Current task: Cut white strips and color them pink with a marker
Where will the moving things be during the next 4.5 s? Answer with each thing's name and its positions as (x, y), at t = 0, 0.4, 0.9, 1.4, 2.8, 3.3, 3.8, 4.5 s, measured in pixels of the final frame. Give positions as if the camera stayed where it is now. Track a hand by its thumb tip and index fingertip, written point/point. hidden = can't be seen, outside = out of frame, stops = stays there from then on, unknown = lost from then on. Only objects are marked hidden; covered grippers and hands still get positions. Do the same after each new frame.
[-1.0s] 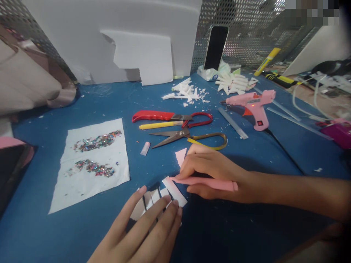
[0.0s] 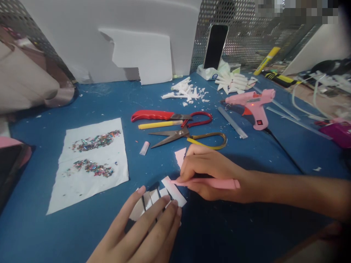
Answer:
pink marker: (206, 183) (216, 186) (218, 184) (217, 184) (208, 167) (220, 166) (211, 173) (207, 176)
left hand: (161, 232)/(180, 218) (162, 234)/(180, 217) (162, 233)/(180, 216) (162, 237)/(180, 218) (166, 225)/(183, 218) unknown
right hand: (187, 192)/(184, 187) (197, 184)/(197, 195) (198, 180)/(199, 197) (198, 179)/(201, 197) (200, 172)/(197, 171) (205, 153)/(205, 176) (197, 166)/(204, 173) (191, 175)/(201, 183)

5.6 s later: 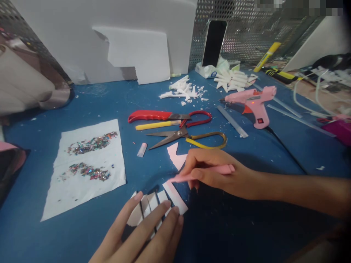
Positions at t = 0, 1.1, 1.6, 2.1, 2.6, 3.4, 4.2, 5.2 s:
pink marker: (202, 174) (204, 172) (205, 174) (210, 178) (207, 177) (202, 176) (196, 176) (200, 179)
left hand: (163, 226)/(181, 222) (163, 229)/(181, 223) (162, 231)/(182, 222) (164, 237)/(181, 224) (163, 231)/(181, 224) (162, 229)/(181, 223) (163, 231)/(181, 223) (164, 235)/(182, 225)
right hand: (190, 175)/(192, 185) (192, 169)/(192, 185) (192, 164)/(192, 185) (195, 166)/(194, 192) (193, 172)/(192, 189) (190, 178)/(187, 186) (187, 187)/(179, 182) (187, 186)/(177, 186)

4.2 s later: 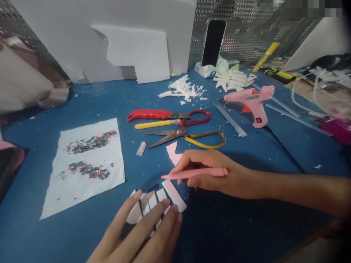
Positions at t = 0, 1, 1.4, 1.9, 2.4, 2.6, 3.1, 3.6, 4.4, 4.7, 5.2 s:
pink marker: (195, 174) (199, 177) (201, 177) (202, 174) (202, 172) (203, 171) (200, 169) (199, 174) (201, 176) (208, 181) (211, 186)
left hand: (162, 228)/(180, 221) (163, 233)/(181, 222) (162, 234)/(180, 222) (165, 232)/(181, 219) (163, 232)/(181, 220) (162, 234)/(180, 220) (161, 233)/(180, 221) (161, 237)/(180, 222) (160, 240)/(180, 225) (159, 238)/(180, 223) (158, 237)/(180, 225)
right hand: (186, 184)/(178, 180) (186, 184)/(176, 184) (184, 177)/(181, 185) (186, 172)/(182, 184) (187, 167)/(182, 182) (189, 165)/(183, 182) (189, 165)/(183, 180) (188, 174)/(182, 182) (190, 171)/(188, 188) (192, 172)/(194, 197) (193, 171)/(198, 200)

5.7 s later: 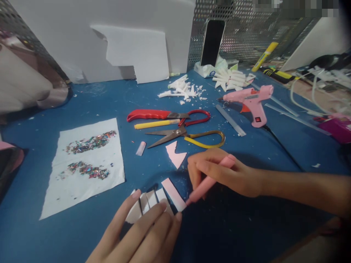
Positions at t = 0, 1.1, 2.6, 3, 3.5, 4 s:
pink marker: (211, 180) (203, 179) (202, 180) (205, 180) (210, 185) (210, 186)
right hand: (192, 167)/(199, 195) (190, 172)/(194, 190) (188, 176)/(190, 190) (192, 173)/(196, 195) (192, 171)/(199, 199) (191, 178)/(200, 198)

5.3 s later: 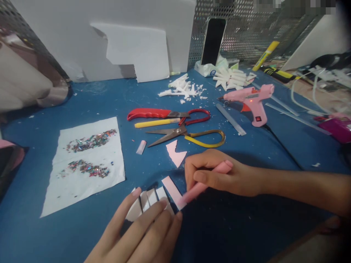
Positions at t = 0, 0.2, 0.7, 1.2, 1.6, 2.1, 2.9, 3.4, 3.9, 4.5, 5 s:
pink marker: (206, 183) (205, 183) (209, 186) (210, 187) (206, 187) (209, 183) (211, 183) (211, 181) (219, 165) (228, 162) (227, 164)
craft piece of white and pink strips: (156, 200) (156, 200) (157, 200) (156, 200) (157, 201) (157, 200) (157, 200) (158, 202) (159, 203) (166, 205) (166, 209)
left hand: (160, 235)/(179, 223) (161, 235)/(180, 223) (165, 233)/(184, 228) (164, 232)/(183, 229) (163, 232)/(182, 228) (166, 240)/(181, 228) (164, 237)/(181, 229) unknown
right hand: (189, 177)/(196, 192) (189, 178)/(195, 191) (191, 180)/(199, 196) (190, 183)/(199, 197) (192, 184)/(197, 195) (191, 176)/(198, 196) (192, 172)/(200, 194) (192, 169)/(201, 194) (211, 145)/(206, 173) (221, 139)/(212, 166) (221, 143)/(213, 169)

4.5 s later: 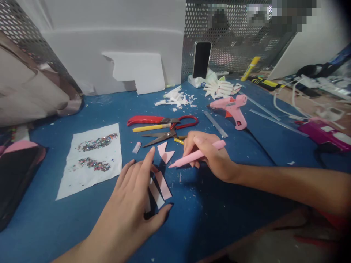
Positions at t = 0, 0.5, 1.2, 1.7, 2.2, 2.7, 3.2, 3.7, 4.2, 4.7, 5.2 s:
pink marker: (197, 155) (197, 157) (199, 164) (193, 161) (185, 166) (182, 163) (183, 166) (185, 169) (186, 166) (184, 165) (183, 162)
craft piece of white and pink strips: (152, 190) (150, 191) (151, 189) (148, 183) (147, 181) (147, 183) (146, 182) (146, 183) stops
left hand: (164, 198)/(154, 153) (157, 194)/(151, 153) (157, 193)/(147, 151) (149, 186)/(143, 151) (147, 187)/(147, 153) (150, 189)/(149, 153) (153, 189)/(147, 151) stops
right hand: (192, 137)/(187, 159) (191, 140)/(189, 162) (189, 149)/(191, 172) (183, 148)/(186, 171) (177, 162)/(179, 172) (176, 161)/(178, 169) (175, 164)/(183, 170) (177, 165)/(186, 171) (176, 157)/(181, 172) (176, 157)/(183, 170) (176, 155)/(182, 169)

